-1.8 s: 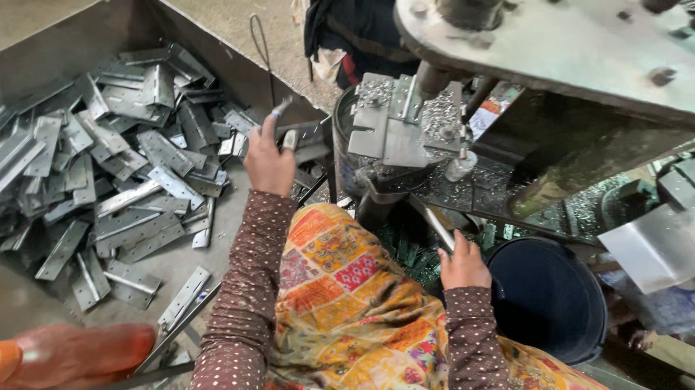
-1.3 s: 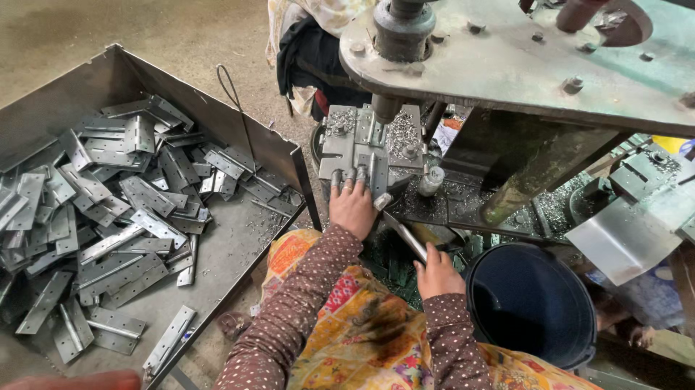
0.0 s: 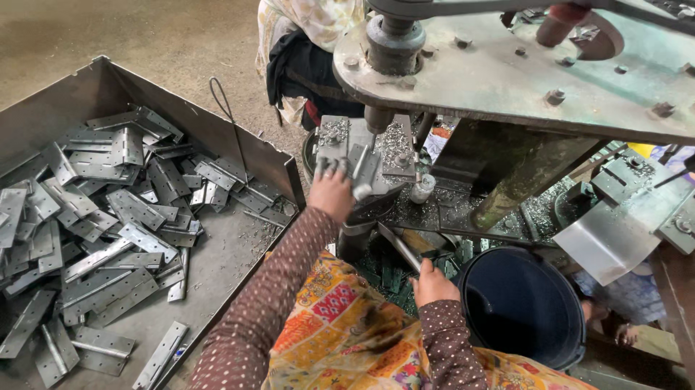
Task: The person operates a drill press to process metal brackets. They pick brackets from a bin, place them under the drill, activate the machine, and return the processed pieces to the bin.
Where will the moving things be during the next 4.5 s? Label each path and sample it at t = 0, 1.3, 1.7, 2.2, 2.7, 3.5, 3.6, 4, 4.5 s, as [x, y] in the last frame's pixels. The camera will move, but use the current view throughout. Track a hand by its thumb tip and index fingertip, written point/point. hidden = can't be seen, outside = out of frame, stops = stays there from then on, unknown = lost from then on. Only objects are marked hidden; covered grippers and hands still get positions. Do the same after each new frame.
steel drill press lever: [404, 250] [400, 250] [397, 255] [399, 261] [401, 245] [402, 251] [404, 252] [410, 238] [403, 247]
steel hinge bracket: [362, 163] [362, 141] [363, 133] [366, 131] [366, 177] [339, 166] [346, 170] [370, 150] [367, 155]
left hand: [354, 190]/[348, 180] [358, 169]/[354, 169] [360, 172]/[357, 173] [361, 155]/[357, 153] [366, 209]/[359, 195] [330, 192]/[323, 177] [344, 200]/[338, 182] [369, 176]/[363, 165] [366, 181]/[359, 167]
right hand: [412, 281]/[427, 265] [403, 287]/[423, 271] [408, 286]/[415, 279] [409, 302]/[424, 270] [411, 270]/[422, 252] [407, 273]/[419, 256] [408, 270]/[420, 254] [416, 260]/[430, 239] [415, 289]/[431, 260]

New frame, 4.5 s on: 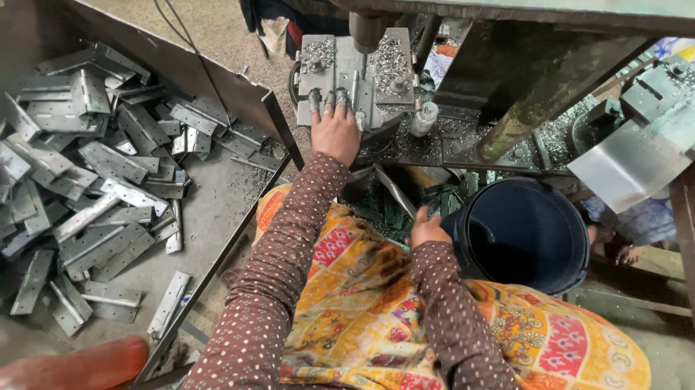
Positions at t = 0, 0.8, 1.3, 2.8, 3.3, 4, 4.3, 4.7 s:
steel drill press lever: [400, 195] [392, 198] [391, 202] [390, 215] [425, 199] stops
thin wire tongs: [200, 60] [200, 60] [200, 60] [200, 60] [202, 113] [205, 174] [254, 186] [268, 123]
steel hinge bracket: [354, 94] [346, 98] [347, 94] [344, 71] [358, 68] stops
left hand: [355, 125]/[346, 110] [344, 129]/[338, 124] [345, 130]/[340, 125] [345, 103]/[341, 94] [220, 27]/outside [215, 251]/[214, 241] [247, 217]/[222, 202] [301, 155]/[275, 146]
right hand: [414, 237]/[430, 207] [402, 234]/[422, 215] [398, 246]/[417, 220] [406, 240]/[414, 225] [434, 212]/[443, 202] stops

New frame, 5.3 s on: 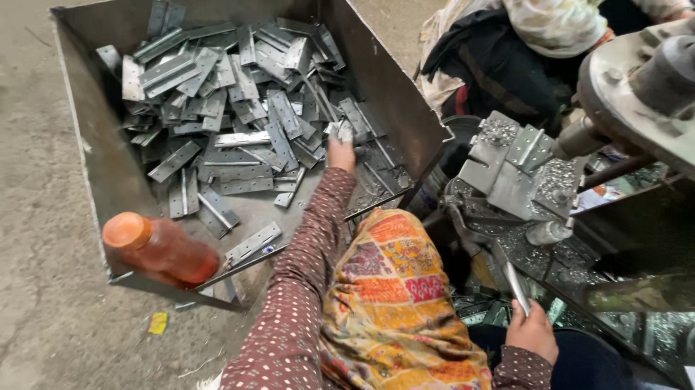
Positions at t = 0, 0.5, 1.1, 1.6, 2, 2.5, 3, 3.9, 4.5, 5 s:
thin wire tongs: [328, 110] [319, 170] [280, 169] [275, 122] [283, 190] [289, 128] [317, 164] [316, 120] [287, 202] [239, 149]
steel hinge bracket: [242, 139] [242, 139] [242, 139] [242, 139] [252, 157] hidden hidden hidden hidden hidden
left hand: [350, 133]/[350, 136] [319, 202]/[314, 194] [279, 176]/[278, 171] [272, 143]/[272, 138] [276, 238]/[275, 227] [287, 163]/[282, 141] [307, 198]/[310, 187] [306, 145]/[308, 131] [270, 245]/[269, 224] [244, 181]/[242, 171]

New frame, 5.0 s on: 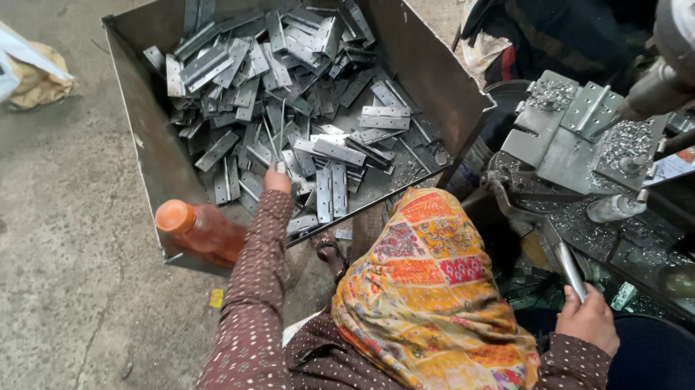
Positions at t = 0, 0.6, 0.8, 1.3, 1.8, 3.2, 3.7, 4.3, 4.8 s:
thin wire tongs: [275, 141] [290, 208] [242, 164] [296, 202] [214, 161] [306, 151] [292, 185] [342, 130] [387, 100]
left hand: [280, 170]/[278, 161] [285, 247]/[281, 227] [256, 200]/[247, 184] [293, 239]/[288, 226] [227, 175]/[247, 178] [302, 193]/[298, 178] [290, 216]/[286, 202] [333, 180]/[329, 167] [428, 42]/[440, 46]

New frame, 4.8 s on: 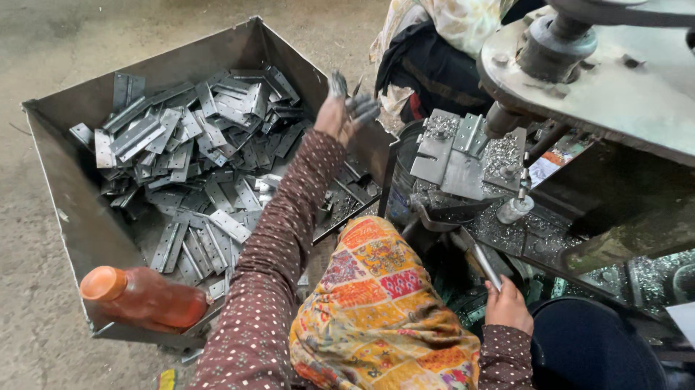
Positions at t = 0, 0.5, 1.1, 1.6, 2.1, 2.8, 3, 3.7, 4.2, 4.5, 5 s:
thin wire tongs: [314, 138] [355, 102] stops
steel hinge bracket: hidden hidden [282, 212] [297, 209] [298, 206] [298, 214] [304, 207] [450, 173] [461, 161] stops
left hand: [339, 86]/[351, 88] [290, 189]/[287, 179] [280, 220]/[271, 210] [296, 211]/[290, 205] [307, 212]/[292, 204] [289, 220]/[281, 206] [297, 206]/[286, 187] [448, 198]/[438, 175] [461, 181]/[456, 175] [459, 180]/[453, 170] [452, 192]/[446, 181]
right hand: [491, 282]/[505, 277] [491, 281]/[504, 277] [494, 276]/[506, 274] [493, 276]/[506, 273] [493, 278]/[506, 274] [492, 279]/[504, 276] [489, 281]/[501, 277] [485, 281]/[497, 277] [484, 279]/[497, 276] [481, 283]/[495, 281] [480, 290]/[494, 295]

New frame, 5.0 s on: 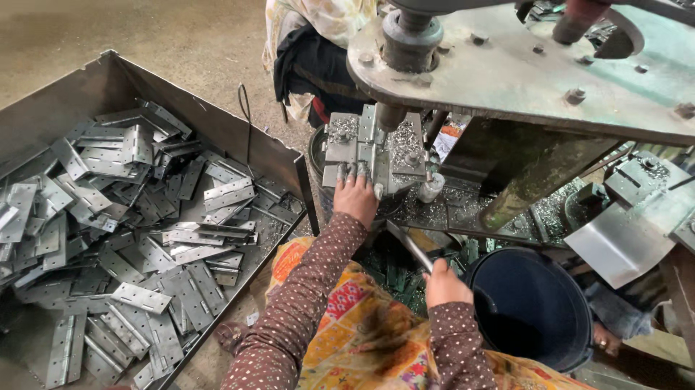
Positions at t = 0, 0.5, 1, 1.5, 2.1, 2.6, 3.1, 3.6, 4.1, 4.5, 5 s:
steel drill press lever: [416, 251] [413, 254] [405, 258] [408, 260] [412, 254] [409, 251] [408, 250] [406, 253] [409, 244] [407, 260] [405, 261]
steel hinge bracket: [371, 161] [370, 159] [367, 156] [373, 143] [372, 137] [386, 201] [350, 164] [370, 164] [366, 151] [367, 156] [371, 143]
left hand: [374, 194]/[366, 184] [366, 187]/[362, 181] [366, 180]/[362, 174] [367, 172]/[365, 169] [368, 162]/[364, 165] [376, 213]/[377, 207] [349, 185]/[339, 173] [372, 191]/[365, 185] [366, 180]/[362, 174] stops
right hand: [427, 277]/[440, 276] [425, 278]/[438, 276] [416, 289]/[432, 278] [417, 293]/[434, 276] [418, 285]/[436, 266] [421, 273]/[432, 258] [418, 274]/[430, 260] [419, 283]/[434, 269] [423, 280]/[436, 271] [411, 296]/[431, 277] [411, 301]/[430, 274]

